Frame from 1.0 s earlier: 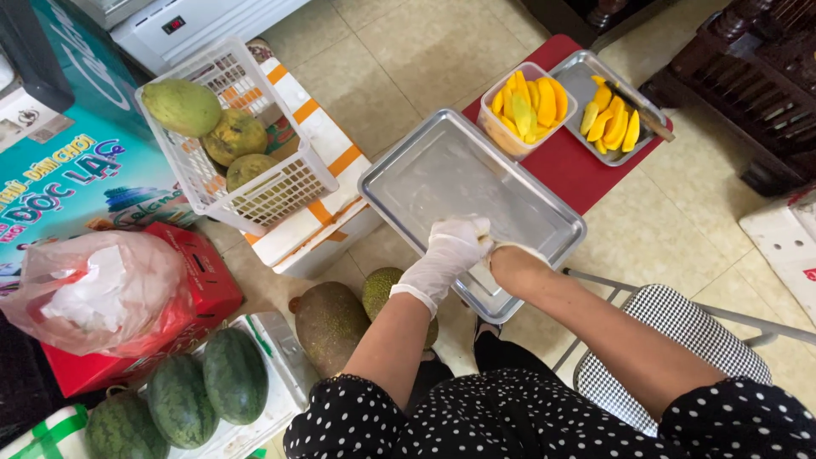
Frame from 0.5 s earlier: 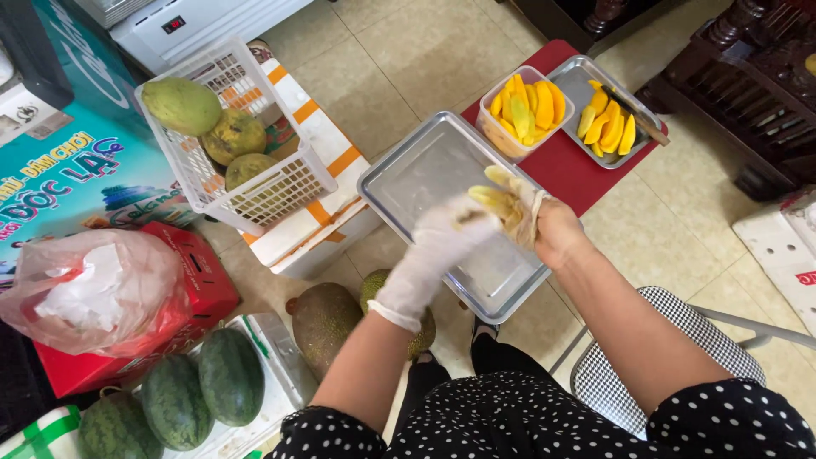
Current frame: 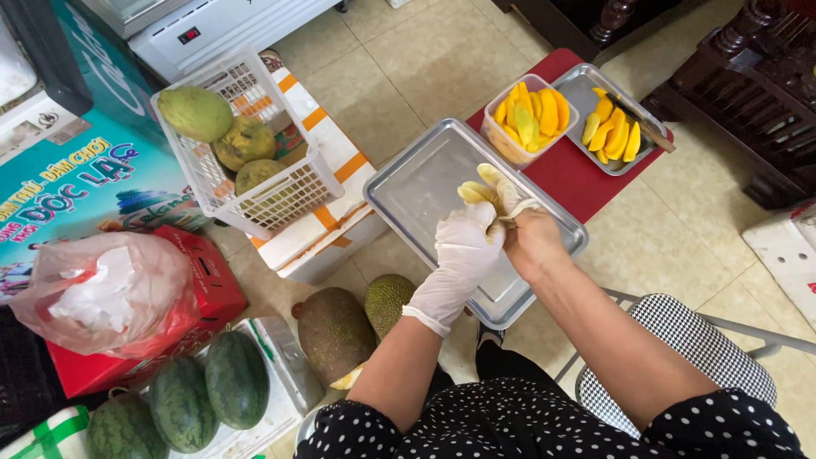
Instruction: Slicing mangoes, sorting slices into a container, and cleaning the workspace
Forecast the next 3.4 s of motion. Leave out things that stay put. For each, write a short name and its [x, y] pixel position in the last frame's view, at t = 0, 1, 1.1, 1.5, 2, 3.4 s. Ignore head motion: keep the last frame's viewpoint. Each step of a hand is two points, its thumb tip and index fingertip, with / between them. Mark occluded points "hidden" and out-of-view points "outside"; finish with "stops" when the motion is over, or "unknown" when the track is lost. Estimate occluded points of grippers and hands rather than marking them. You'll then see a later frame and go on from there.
stained latex glove: [497, 198] [515, 229] [513, 229] [506, 239] [498, 234] [465, 222]
left hand: [502, 225]/[491, 227] [489, 198]/[493, 206] [490, 198]/[493, 206] [469, 190]/[469, 196] [466, 189]/[470, 197] [440, 212]/[443, 216]
right hand: [501, 178]/[495, 174] [515, 209]/[500, 212] [514, 209]/[500, 214] [513, 222]/[501, 223] [509, 243]/[510, 242] [477, 234]/[475, 223]

